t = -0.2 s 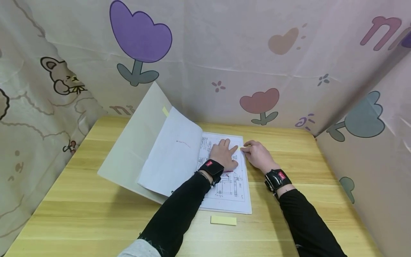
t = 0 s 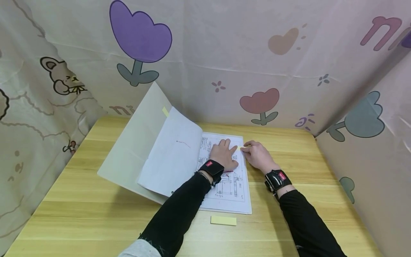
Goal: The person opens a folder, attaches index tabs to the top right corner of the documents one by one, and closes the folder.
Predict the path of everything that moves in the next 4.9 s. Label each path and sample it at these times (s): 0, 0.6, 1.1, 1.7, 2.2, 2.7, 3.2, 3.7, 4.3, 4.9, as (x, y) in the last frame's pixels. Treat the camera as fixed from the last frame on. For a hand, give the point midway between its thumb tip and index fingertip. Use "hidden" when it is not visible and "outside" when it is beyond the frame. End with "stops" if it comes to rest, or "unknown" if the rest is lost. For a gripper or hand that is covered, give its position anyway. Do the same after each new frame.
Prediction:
yellow index tab: (241, 148) (240, 148) (243, 149) (243, 148) (243, 148) (243, 148) (243, 148) (243, 148) (238, 143) (197, 111)
drawing sheet with red mark: (225, 174) (225, 174) (225, 174) (225, 174) (225, 174) (225, 174) (223, 174) (222, 169) (218, 163) (201, 151)
left hand: (234, 154) (233, 154) (233, 153) (226, 157) (216, 182) (205, 205) (205, 205) (202, 198) (201, 179) (185, 177)
right hand: (239, 152) (238, 152) (244, 154) (248, 151) (241, 163) (239, 169) (239, 168) (242, 172) (240, 168) (236, 170)

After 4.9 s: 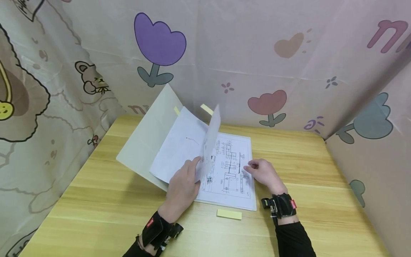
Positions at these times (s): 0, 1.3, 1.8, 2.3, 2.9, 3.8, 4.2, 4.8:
yellow index tab pad: (229, 213) (229, 213) (229, 213) (229, 213) (226, 213) (225, 183) (230, 166) (229, 168)
drawing sheet with red mark: (209, 146) (188, 149) stops
left hand: (194, 169) (173, 162) (188, 168) (206, 169) (204, 172) (206, 161) (218, 156) (223, 160)
right hand: (243, 167) (243, 166) (243, 166) (238, 173) (221, 218) (218, 183) (227, 169) (225, 170)

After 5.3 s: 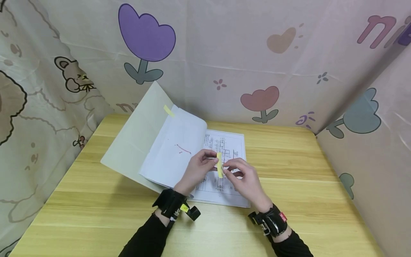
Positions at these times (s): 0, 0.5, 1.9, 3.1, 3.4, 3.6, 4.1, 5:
yellow index tab pad: (220, 165) (218, 167) (220, 170) (220, 173) (220, 173) (220, 173) (223, 176) (231, 213)
yellow index tab: hidden hidden (229, 168) (231, 163) (231, 163) (231, 162) (240, 154) (242, 153)
left hand: (214, 158) (213, 160) (215, 163) (217, 167) (217, 167) (217, 166) (221, 169) (222, 213)
right hand: (219, 170) (216, 180) (225, 170) (234, 165) (235, 164) (235, 164) (241, 162) (240, 160)

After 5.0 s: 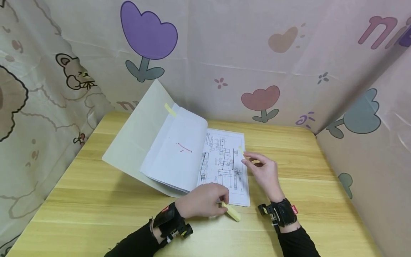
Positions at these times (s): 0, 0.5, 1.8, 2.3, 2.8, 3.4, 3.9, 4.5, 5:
yellow index tab: (243, 152) (242, 153) (249, 138) (245, 142) stops
left hand: (222, 211) (215, 213) (222, 152) (223, 151) (223, 151) (223, 151) (228, 151) (234, 151) (233, 151)
right hand: (240, 159) (240, 158) (244, 139) (242, 144) stops

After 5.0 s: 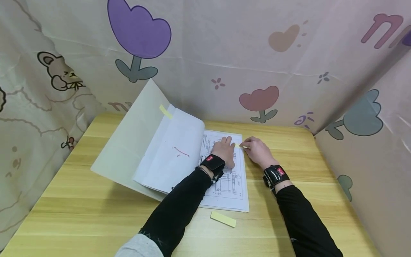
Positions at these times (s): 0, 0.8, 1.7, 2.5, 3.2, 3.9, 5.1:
technical drawing sheet: (224, 173) (224, 173) (224, 173) (224, 173) (224, 173) (221, 169) (222, 159)
left hand: (231, 154) (233, 153) (230, 153) (224, 165) (204, 203) (202, 200) (208, 177)

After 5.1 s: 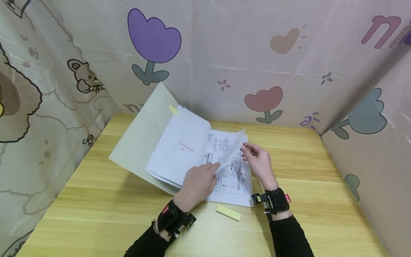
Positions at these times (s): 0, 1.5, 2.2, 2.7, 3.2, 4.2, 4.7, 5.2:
yellow index tab pad: (228, 212) (228, 212) (228, 212) (228, 212) (228, 212) (229, 212) (223, 199) (223, 170)
technical drawing sheet: (227, 153) (192, 148) (187, 149) (190, 146) (181, 146) stops
left hand: (214, 171) (171, 161) (184, 173) (203, 171) (197, 174) (195, 173) (199, 170) (209, 158)
right hand: (239, 147) (233, 168) (233, 168) (233, 168) (232, 169) (221, 215) (218, 201) (217, 168)

